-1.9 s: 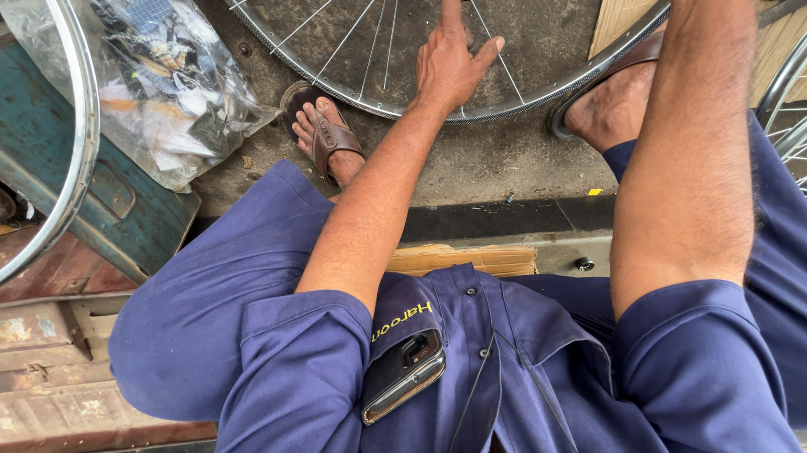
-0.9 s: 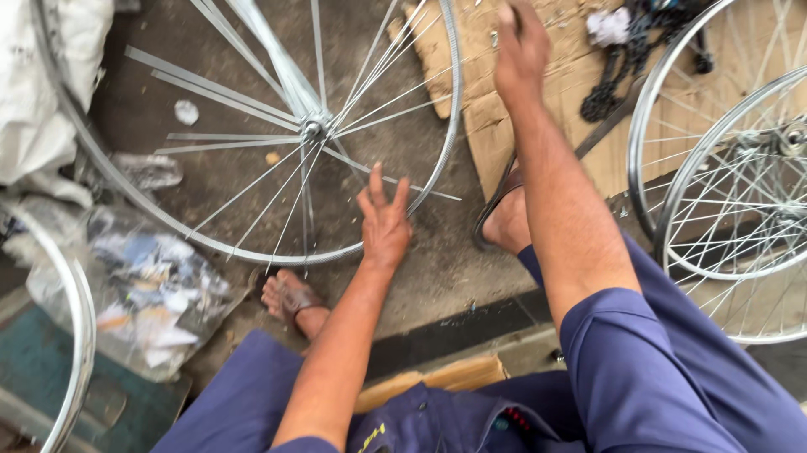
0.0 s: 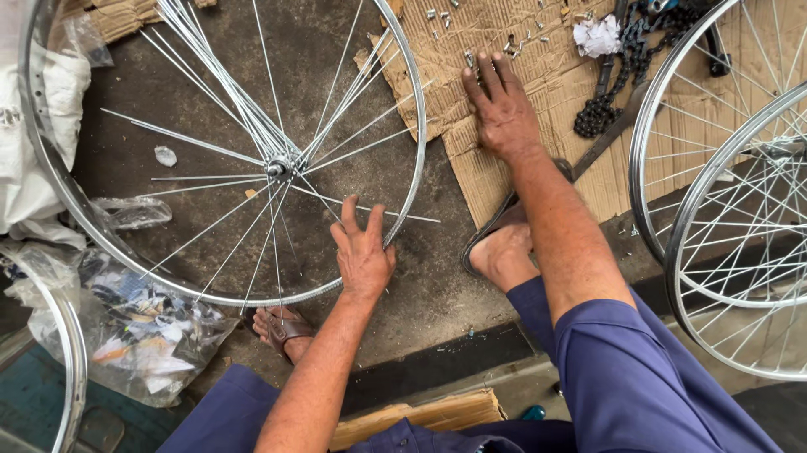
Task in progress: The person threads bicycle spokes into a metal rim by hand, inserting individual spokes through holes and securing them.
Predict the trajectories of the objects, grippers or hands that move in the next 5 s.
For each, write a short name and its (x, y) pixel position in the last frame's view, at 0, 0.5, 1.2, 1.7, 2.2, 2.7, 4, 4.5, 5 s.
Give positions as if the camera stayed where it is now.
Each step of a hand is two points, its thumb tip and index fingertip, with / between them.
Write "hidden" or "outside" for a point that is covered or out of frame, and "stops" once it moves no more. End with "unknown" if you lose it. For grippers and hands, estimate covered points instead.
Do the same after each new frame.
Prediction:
partly laced bicycle wheel with silver rim: (252, 141) (253, 137) (279, 137) (359, 195) (384, 264) (369, 281) (204, 285) (215, 278) (215, 275)
handful of small metal spoke nipples: (485, 57) (502, 84) (529, 112) (568, 237) (598, 333) (581, 324) hidden hidden hidden
left hand: (387, 251)/(383, 207) (389, 248)/(383, 203) (403, 238)/(390, 197) (401, 246)/(354, 196) (365, 289)/(331, 254) (376, 314)/(325, 266) (353, 316)/(281, 273) (366, 313)/(296, 267) (369, 312)/(297, 264)
right hand: (482, 103)/(462, 64) (497, 98)/(489, 90) (540, 77)/(533, 92) (586, 228)/(587, 234) (581, 320)/(582, 316) (580, 315)/(582, 309) outside outside outside

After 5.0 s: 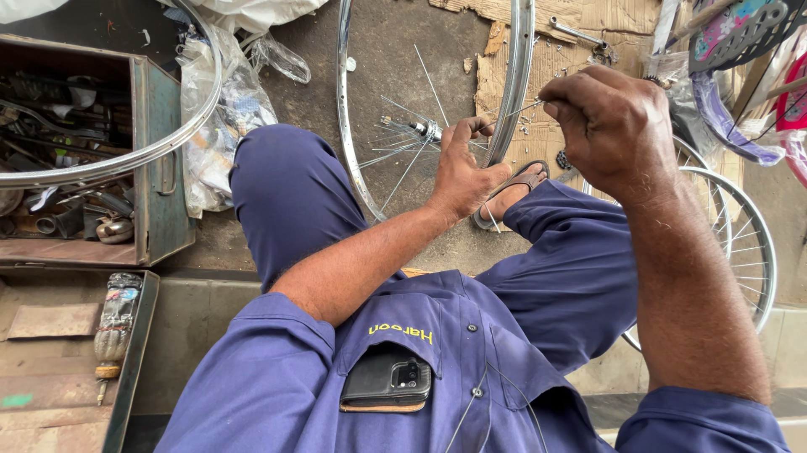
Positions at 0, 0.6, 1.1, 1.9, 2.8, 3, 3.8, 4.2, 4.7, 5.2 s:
partly laced bicycle wheel with silver rim: (434, 113) (433, 115) (434, 127) (434, 134) (445, 163) (465, 183) (416, 158) (395, 155) stops
small silver spoke nipple: hidden hidden hidden hidden hidden hidden hidden (477, 247) (465, 232) (461, 222)
left hand: (504, 170)/(490, 125) (502, 172)/(488, 127) (499, 178)/(485, 136) (498, 180)/(483, 137) (458, 171)/(435, 133) (466, 171)/(449, 139) (466, 173)/(440, 127) (474, 173)/(443, 134) stops
right hand: (548, 98)/(551, 102) (523, 102)/(562, 111) (529, 109)/(559, 127) (523, 106)/(541, 111) unknown

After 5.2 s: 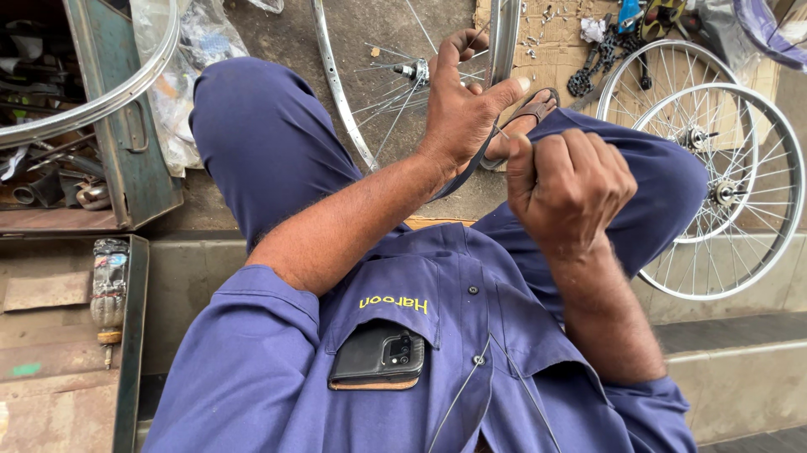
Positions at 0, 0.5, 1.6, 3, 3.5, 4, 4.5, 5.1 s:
partly laced bicycle wheel with silver rim: (422, 65) (420, 68) (399, 65) (442, 77) (449, 69) (500, 107) (576, 165) (547, 162)
left hand: (522, 85)/(483, 37) (517, 82)/(478, 36) (433, 17)/(464, 5) (521, 187)/(487, 142) (528, 200)/(489, 137) (570, 188)/(534, 133) (582, 206)/(551, 177) (554, 179)/(515, 169)
right hand: (511, 140)/(547, 168) (507, 141)/(539, 155) (508, 74)/(494, 17) (401, 101)/(404, 93) (416, 83)/(418, 76) (473, 130)/(467, 124) (672, 321)/(669, 329) (539, 321)/(570, 342)

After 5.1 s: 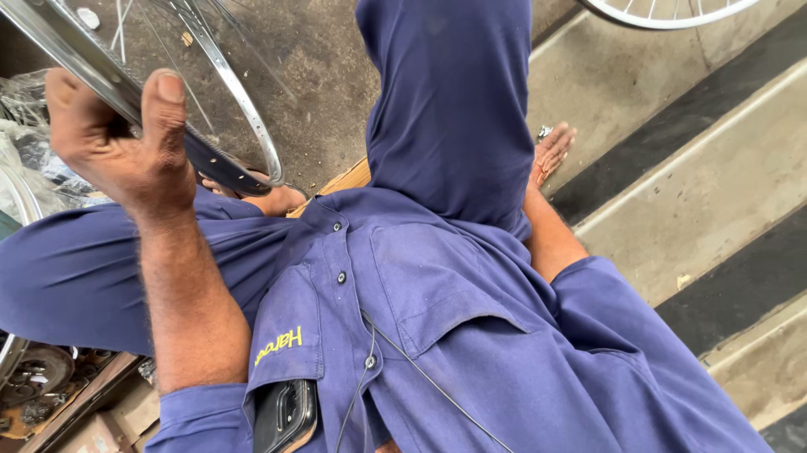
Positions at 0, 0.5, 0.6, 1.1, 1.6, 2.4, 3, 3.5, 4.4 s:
partly laced bicycle wheel with silver rim: (158, 69) outside (55, 3) outside outside outside outside outside outside
small silver spoke nipple: hidden hidden hidden hidden hidden hidden (66, 45) (135, 87) outside
left hand: (178, 84)/(150, 111) (215, 60)/(155, 55) (197, 64)/(135, 51) (111, 101)/(34, 97) (99, 102)/(39, 110) (133, 87)/(87, 59) (27, 32)/outside outside outside
right hand: (523, 129)/(574, 123) (555, 152)/(566, 160) (548, 144)/(560, 152) (524, 113)/(532, 111) (599, 107)/(603, 104) outside (65, 34)/(43, 24) (140, 71)/(119, 64) outside

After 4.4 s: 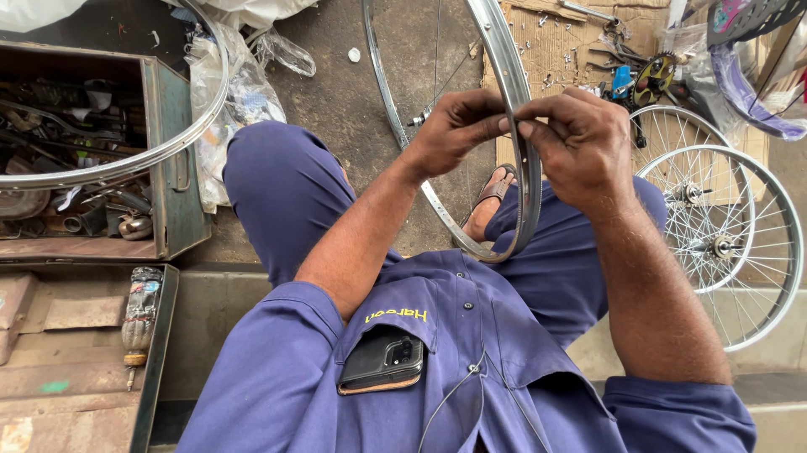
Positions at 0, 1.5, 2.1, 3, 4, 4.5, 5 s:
partly laced bicycle wheel with silver rim: (454, 116) (454, 116) (458, 118) (455, 119) (455, 133) (457, 127) (461, 122)
right hand: (525, 121)/(523, 110) (526, 128)/(523, 116) (530, 130)/(532, 117) (525, 120)/(532, 114) (520, 127)/(532, 123) stops

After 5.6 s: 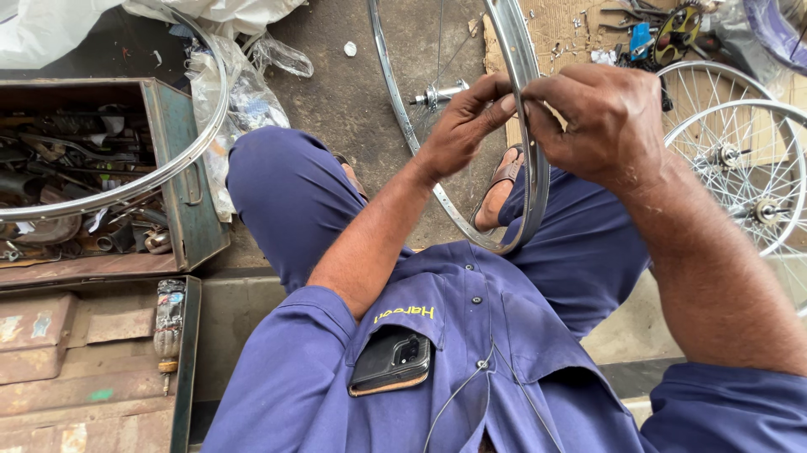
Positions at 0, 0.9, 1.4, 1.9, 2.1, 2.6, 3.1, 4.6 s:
partly laced bicycle wheel with silver rim: (458, 107) (459, 108) (461, 110) (462, 114) (463, 114) (459, 114) (462, 113) (465, 128)
left hand: (511, 103)/(527, 100) (514, 113)/(527, 108) (512, 113)/(528, 107) (516, 110)/(533, 108) (511, 112)/(530, 101) (508, 107)/(527, 103) (505, 107)/(522, 100) (522, 149)/(529, 139)
right hand: (527, 97)/(536, 95) (538, 98)/(545, 98) (535, 106)/(546, 104) (534, 107)/(542, 103) (541, 112)/(543, 103) (536, 160)/(557, 140) (494, 222)/(518, 214) (503, 194)/(505, 187)

